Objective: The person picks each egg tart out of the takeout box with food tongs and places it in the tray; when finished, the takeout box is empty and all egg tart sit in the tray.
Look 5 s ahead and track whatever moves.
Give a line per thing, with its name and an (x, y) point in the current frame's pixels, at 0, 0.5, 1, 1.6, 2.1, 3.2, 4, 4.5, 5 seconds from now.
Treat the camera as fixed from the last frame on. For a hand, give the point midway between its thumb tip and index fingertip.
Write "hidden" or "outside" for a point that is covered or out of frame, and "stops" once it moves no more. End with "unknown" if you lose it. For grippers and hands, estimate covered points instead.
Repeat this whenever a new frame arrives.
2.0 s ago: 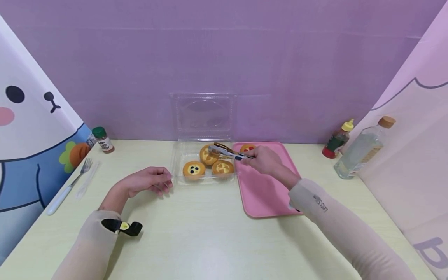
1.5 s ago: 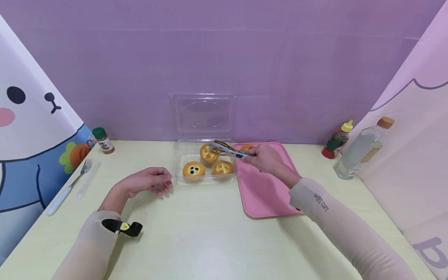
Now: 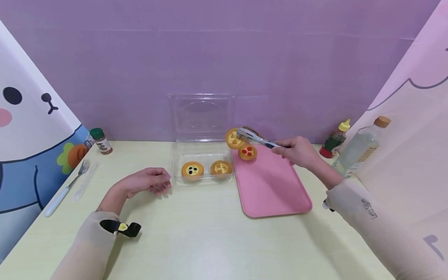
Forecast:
metal food tongs: (256, 138) (276, 139) (287, 143) (289, 151) (289, 154) (289, 153) (289, 153) stops
egg tart with yellow fruit: (235, 138) (255, 137) (267, 141) (268, 150) (268, 154) stops
right hand: (272, 148) (290, 151) (300, 156) (301, 162) stops

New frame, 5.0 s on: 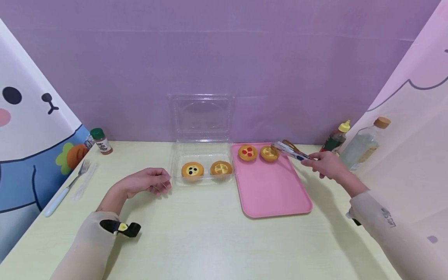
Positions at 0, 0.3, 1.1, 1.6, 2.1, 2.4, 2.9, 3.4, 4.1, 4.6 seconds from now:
metal food tongs: (292, 151) (291, 148) (259, 155) (235, 162) (218, 162) (216, 165) (214, 166) (211, 167) stops
right hand: (303, 162) (301, 160) (270, 164) (247, 167) (230, 166) (226, 168) (224, 170) stops

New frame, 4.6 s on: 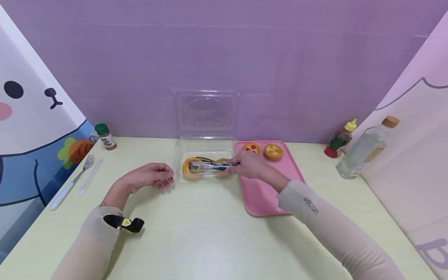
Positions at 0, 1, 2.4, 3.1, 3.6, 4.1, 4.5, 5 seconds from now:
metal food tongs: (213, 165) (219, 160) (267, 149) (279, 157) (278, 169) (275, 172) stops
egg tart with blueberries: (193, 167) (197, 161) (247, 145) (260, 152) (258, 164) (256, 169) stops
right hand: (224, 168) (230, 165) (281, 158) (296, 168) (294, 176) (291, 180) stops

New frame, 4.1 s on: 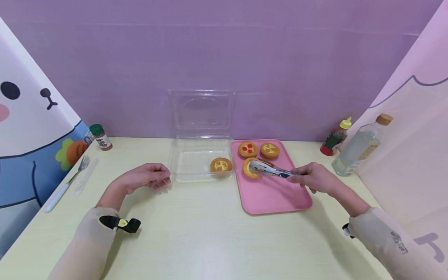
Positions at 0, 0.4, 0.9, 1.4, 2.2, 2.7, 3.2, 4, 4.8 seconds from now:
metal food tongs: (272, 170) (271, 170) (269, 169) (269, 169) (269, 169) (269, 167) (270, 164) (271, 153) (247, 156)
right hand: (288, 178) (287, 179) (285, 178) (285, 178) (285, 177) (285, 176) (286, 172) (281, 159) (256, 159)

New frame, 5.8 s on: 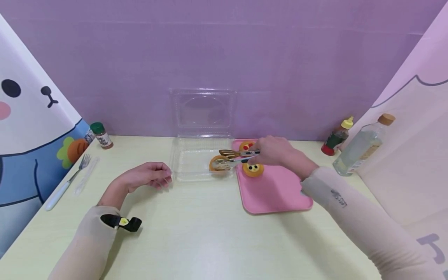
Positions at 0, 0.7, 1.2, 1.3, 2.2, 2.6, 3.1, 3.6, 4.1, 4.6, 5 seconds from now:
metal food tongs: (238, 157) (233, 160) (233, 160) (233, 160) (235, 156) (238, 154) (241, 152) (249, 150) (265, 148) (283, 150) (293, 152)
egg tart with yellow fruit: (220, 165) (217, 164) (216, 163) (216, 163) (216, 158) (217, 156) (221, 154) (228, 151) (242, 146) (259, 147) (268, 149)
right hand: (247, 160) (247, 165) (245, 164) (244, 163) (246, 162) (249, 160) (255, 158) (264, 155) (279, 154) (296, 157) (306, 161)

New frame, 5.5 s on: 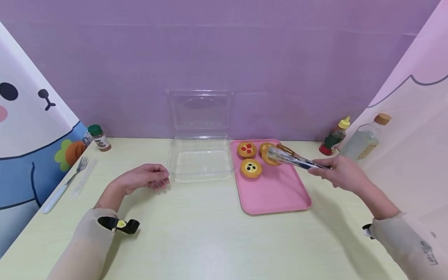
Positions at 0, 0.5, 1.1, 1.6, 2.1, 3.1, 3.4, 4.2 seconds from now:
metal food tongs: (295, 159) (293, 166) (292, 166) (291, 167) (291, 168) (296, 163) (310, 151) (313, 158)
egg tart with yellow fruit: (273, 156) (274, 165) stops
right hand: (309, 169) (309, 176) (308, 176) (307, 177) (307, 178) (311, 174) (322, 163) (324, 167)

